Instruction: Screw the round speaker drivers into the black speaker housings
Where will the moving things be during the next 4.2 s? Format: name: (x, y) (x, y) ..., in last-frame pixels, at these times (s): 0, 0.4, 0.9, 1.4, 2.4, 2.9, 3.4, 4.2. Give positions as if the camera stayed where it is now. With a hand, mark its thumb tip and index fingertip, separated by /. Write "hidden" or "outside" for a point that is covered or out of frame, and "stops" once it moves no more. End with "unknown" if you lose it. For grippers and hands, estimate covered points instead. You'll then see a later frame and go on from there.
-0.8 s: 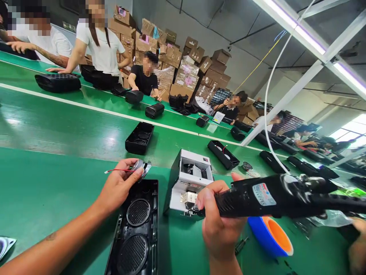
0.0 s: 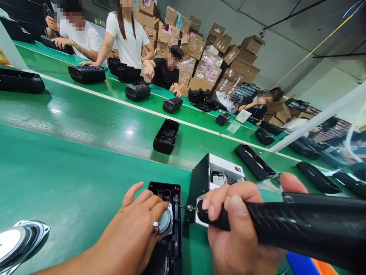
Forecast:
black electric screwdriver: (292, 224) (248, 192) (245, 188) (232, 185) (350, 262) (340, 259) (266, 252) (247, 230)
black speaker housing: (163, 233) (163, 225) (162, 227) (162, 229) (161, 235) (160, 241) stops
left hand: (152, 230)/(171, 218) (149, 229)/(173, 214) (149, 226)/(171, 210) (148, 228)/(171, 210) (152, 222)/(170, 207) (152, 222)/(168, 209) (156, 229)/(169, 211) (154, 230)/(168, 212)
right hand: (231, 189)/(284, 175) (196, 180)/(224, 165) (192, 181)/(220, 164) (186, 181)/(205, 169) (226, 201)/(260, 198) (253, 208)/(302, 211) (216, 219)/(235, 216) (194, 206)/(223, 196)

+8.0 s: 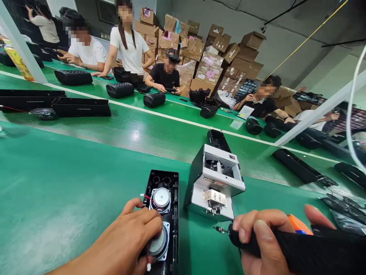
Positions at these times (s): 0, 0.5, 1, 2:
black electric screwdriver: (309, 252) (319, 227) (314, 215) hidden
left hand: (136, 262)/(147, 253) (135, 255)/(149, 248) (137, 259)/(149, 250) (137, 263)/(155, 254)
right hand: (253, 216)/(313, 203) (260, 193)/(324, 188) (238, 190)/(272, 180) unknown

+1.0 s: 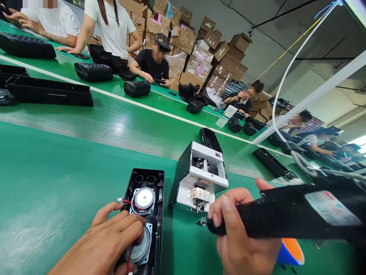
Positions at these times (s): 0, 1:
left hand: (114, 267)/(129, 256) (113, 273)/(135, 260)

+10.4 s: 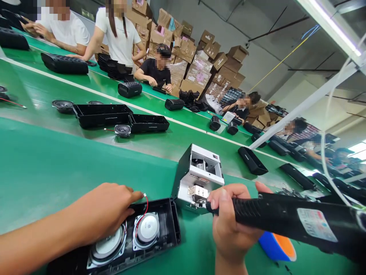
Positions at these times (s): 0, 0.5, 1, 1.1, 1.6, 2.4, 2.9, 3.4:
black electric screwdriver: (289, 218) (269, 244) (228, 249) (224, 248) (212, 249) (323, 248) (279, 207) (230, 244)
black speaker housing: hidden (138, 241) (142, 245) (142, 246) (142, 247) (138, 231) (140, 236) (138, 246)
round silver speaker driver: hidden (126, 272) outside outside outside (131, 262) (132, 266) (133, 268)
right hand: (221, 189)/(255, 183) (228, 215)/(248, 216) (186, 240)/(187, 252) (185, 239)/(190, 243) (173, 233)/(193, 226) (234, 202)/(280, 200) (217, 187)/(243, 182) (187, 226)/(219, 206)

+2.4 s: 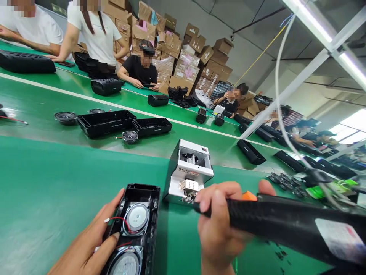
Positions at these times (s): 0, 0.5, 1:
black electric screwdriver: (292, 222) (256, 190) (210, 231)
black speaker housing: (132, 233) (133, 238) (130, 249)
right hand: (216, 191)/(257, 183) (201, 179)/(226, 171) (171, 221)/(201, 196)

